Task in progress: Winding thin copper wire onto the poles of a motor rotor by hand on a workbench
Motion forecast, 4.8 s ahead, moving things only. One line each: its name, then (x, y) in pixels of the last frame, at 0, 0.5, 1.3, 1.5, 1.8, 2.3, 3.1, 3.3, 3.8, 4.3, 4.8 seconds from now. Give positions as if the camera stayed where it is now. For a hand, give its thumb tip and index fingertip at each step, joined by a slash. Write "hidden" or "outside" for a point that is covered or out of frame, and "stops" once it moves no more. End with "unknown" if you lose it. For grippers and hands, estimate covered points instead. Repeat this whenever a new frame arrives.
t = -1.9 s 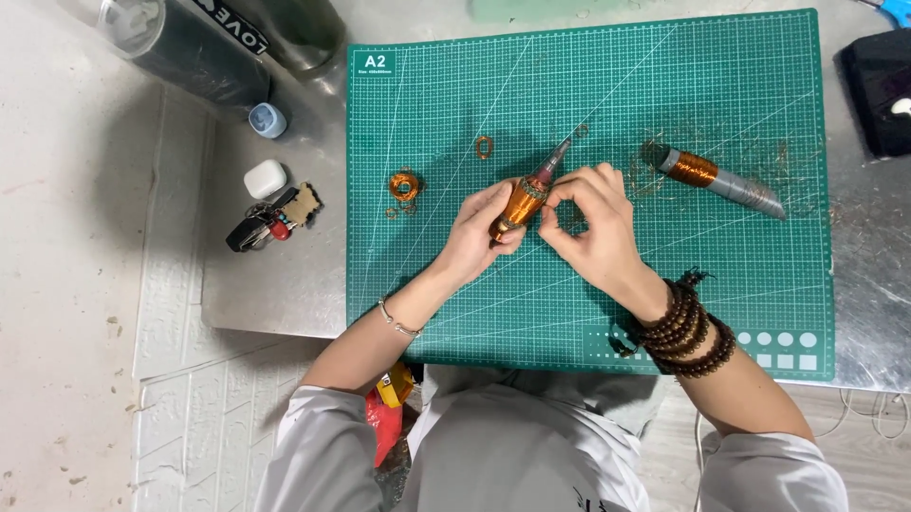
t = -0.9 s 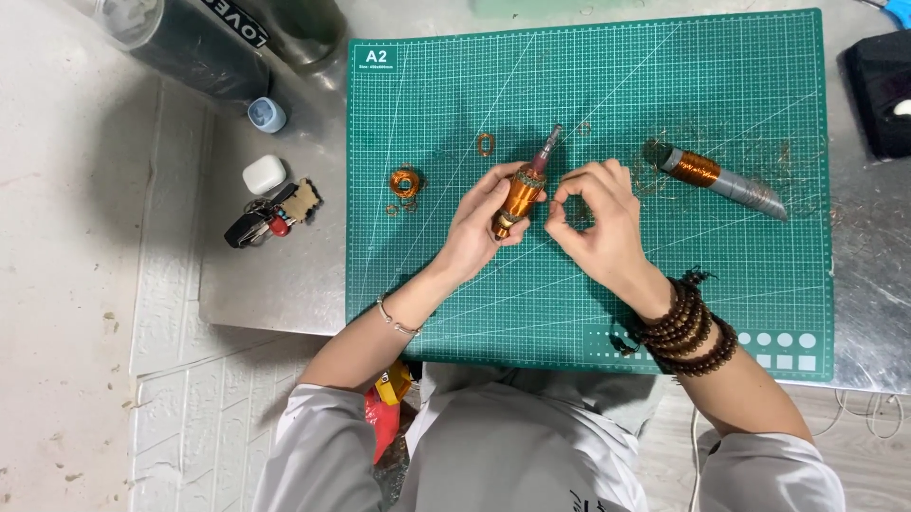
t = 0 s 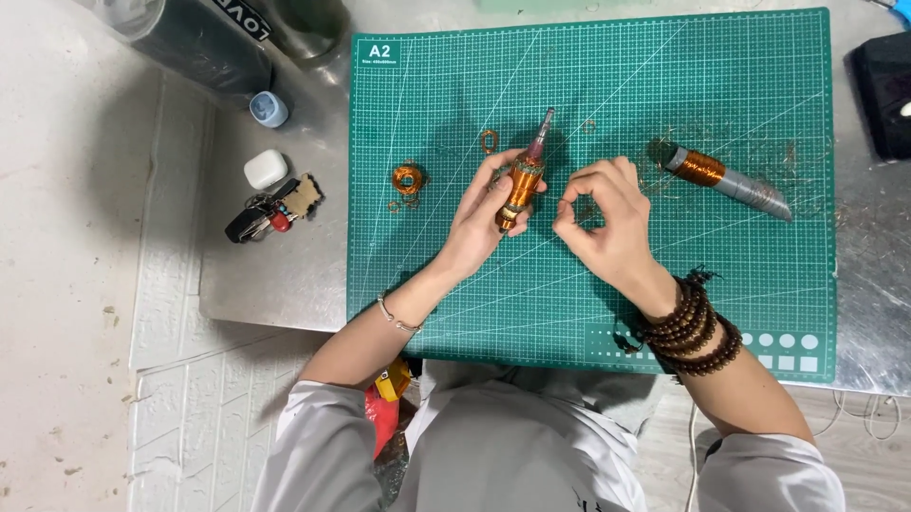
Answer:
left hand: (508, 181)/(529, 153) (507, 182)/(528, 149) (527, 203)/(543, 173) (527, 205)/(544, 176) (528, 199)/(548, 172) (532, 206)/(549, 177) (522, 197)/(546, 179) (522, 196)/(546, 181) (519, 193)/(546, 179) (528, 198)/(547, 179) (535, 205)/(544, 178)
right hand: (564, 201)/(565, 205) (565, 199)/(565, 204) (555, 202)/(555, 205) (552, 203)/(552, 206) (554, 200)/(556, 204) (551, 202)/(552, 205) stops

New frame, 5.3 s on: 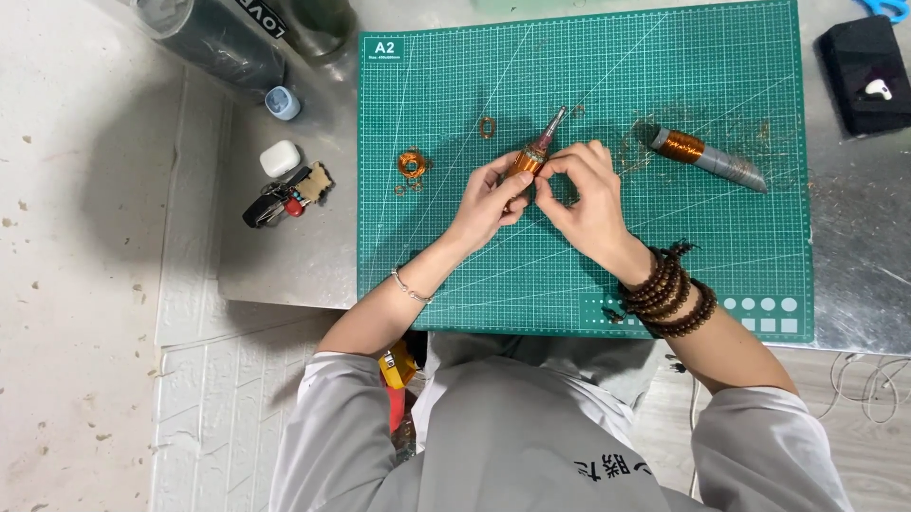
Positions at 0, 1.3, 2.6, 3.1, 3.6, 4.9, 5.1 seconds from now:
right hand: (539, 175)/(542, 179) (540, 174)/(543, 178) (543, 175)/(545, 175) (542, 175)/(544, 176) (548, 175)/(544, 160) (536, 182)/(539, 185) (530, 189)/(535, 197)

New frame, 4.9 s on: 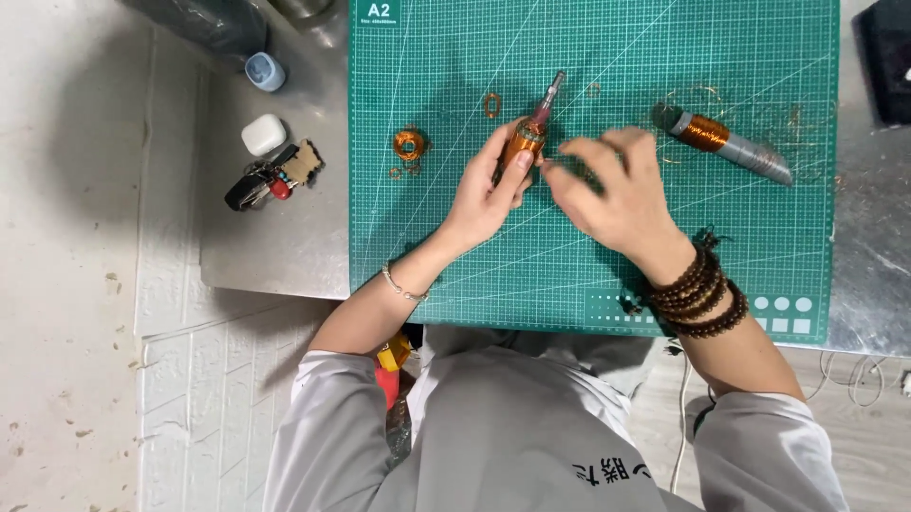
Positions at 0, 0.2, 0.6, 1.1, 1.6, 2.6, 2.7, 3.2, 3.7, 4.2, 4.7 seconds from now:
copper-wound motor rotor: (525, 142) (528, 142) (526, 144) (519, 138) (507, 133) (529, 154) (531, 154) (531, 153) (534, 158) (523, 153) (528, 160)
loose strand of thin copper wire: hidden hidden hidden hidden hidden hidden hidden (580, 205) (579, 202) (572, 188) (566, 194)
left hand: (525, 160)/(537, 124) (525, 160)/(537, 125) (525, 155)/(536, 121) (520, 148)/(531, 115) (509, 143)/(519, 114) (531, 160)/(540, 136) (530, 160)/(539, 135) (536, 165)/(540, 134) (544, 173)/(543, 137) (535, 168)/(531, 132) (543, 179)/(533, 135)
right hand: (547, 171)/(551, 175) (541, 178)/(546, 188) (547, 175)/(559, 179) (534, 207)/(549, 207) (580, 156)/(570, 180) (596, 164)/(566, 139) (606, 164)/(584, 119) (612, 145)/(639, 98) (630, 127)/(635, 89) (592, 147)/(605, 93) (564, 163)/(593, 104)

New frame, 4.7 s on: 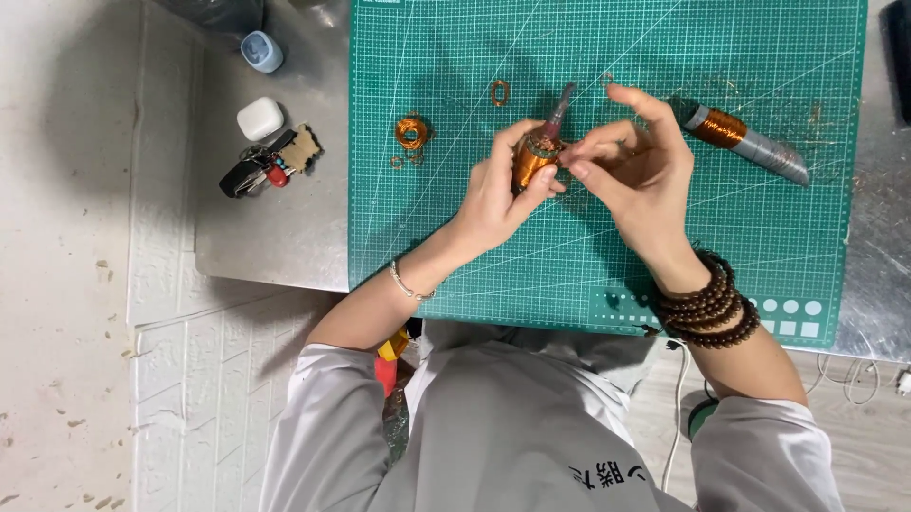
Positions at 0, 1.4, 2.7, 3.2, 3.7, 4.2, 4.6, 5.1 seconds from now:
copper-wound motor rotor: (537, 154) (527, 145) (518, 140) (511, 130) (507, 127) (511, 127) (520, 121) (518, 121)
loose strand of thin copper wire: (576, 191) (588, 151) (637, 205) (623, 203) (620, 201) (611, 199) (615, 200) (617, 205)
left hand: (551, 174)/(543, 127) (543, 159)/(537, 117) (527, 151)/(528, 107) (517, 142)/(519, 101) (514, 138)/(515, 97) (517, 137)/(519, 99) (515, 131)/(526, 92) (509, 128)/(523, 90)
right hand: (575, 158)/(609, 97) (609, 159)/(595, 139) (597, 167)/(579, 163) (613, 143)/(604, 132) (610, 149)/(607, 117) (603, 141)/(596, 129) (608, 136)/(597, 138) (603, 138)/(597, 143)

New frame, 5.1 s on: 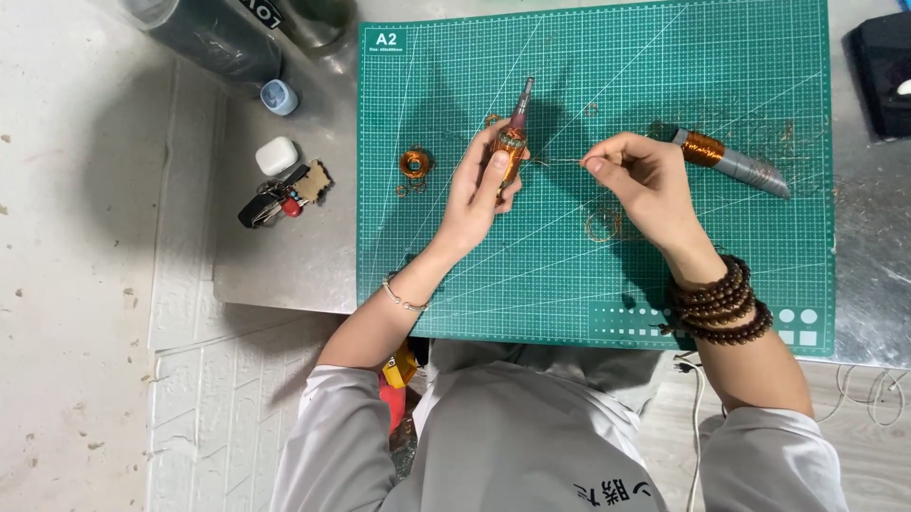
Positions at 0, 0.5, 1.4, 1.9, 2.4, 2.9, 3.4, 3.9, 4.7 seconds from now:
copper-wound motor rotor: (510, 148) (509, 148) (507, 153) (507, 155) (518, 166) (523, 171) (529, 167) (533, 168) (536, 171)
loose strand of thin copper wire: (605, 220) (606, 216) (606, 219) (605, 217) (597, 219) (588, 197) (583, 197) (595, 193) (591, 192)
left hand: (501, 154)/(513, 121) (507, 155)/(513, 120) (518, 163)/(513, 124) (516, 166)/(516, 127) (531, 178)/(531, 141) (536, 180)/(532, 144) (525, 173)/(536, 143) (521, 173)/(541, 142) (528, 180)/(544, 143)
right hand: (588, 161)/(583, 165) (589, 162)/(582, 164) (587, 163)/(580, 162) (587, 164)/(581, 164) (583, 164)/(565, 150) (547, 193)/(540, 177) (548, 187)/(540, 188) (557, 183)/(552, 184) (556, 181)/(554, 185)

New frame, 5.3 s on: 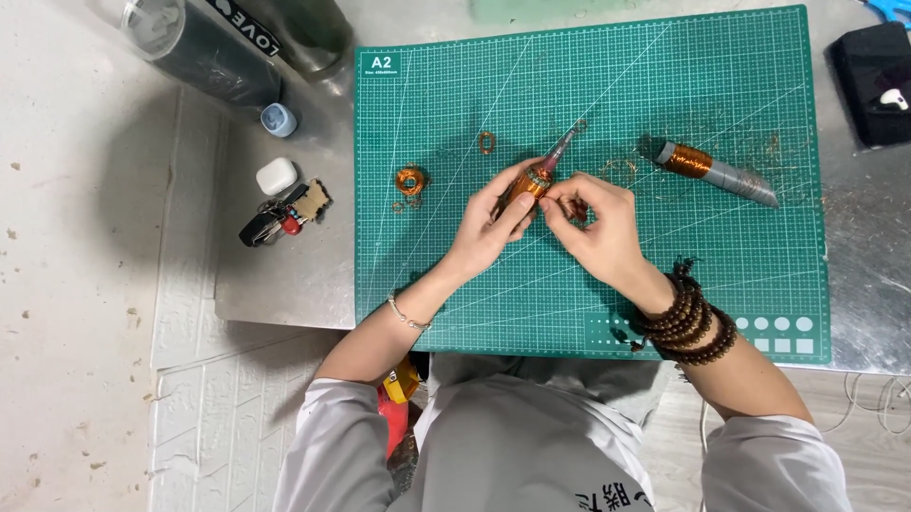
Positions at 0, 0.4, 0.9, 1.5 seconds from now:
loose strand of thin copper wire: (576, 209) (574, 209) (572, 212) (557, 206)

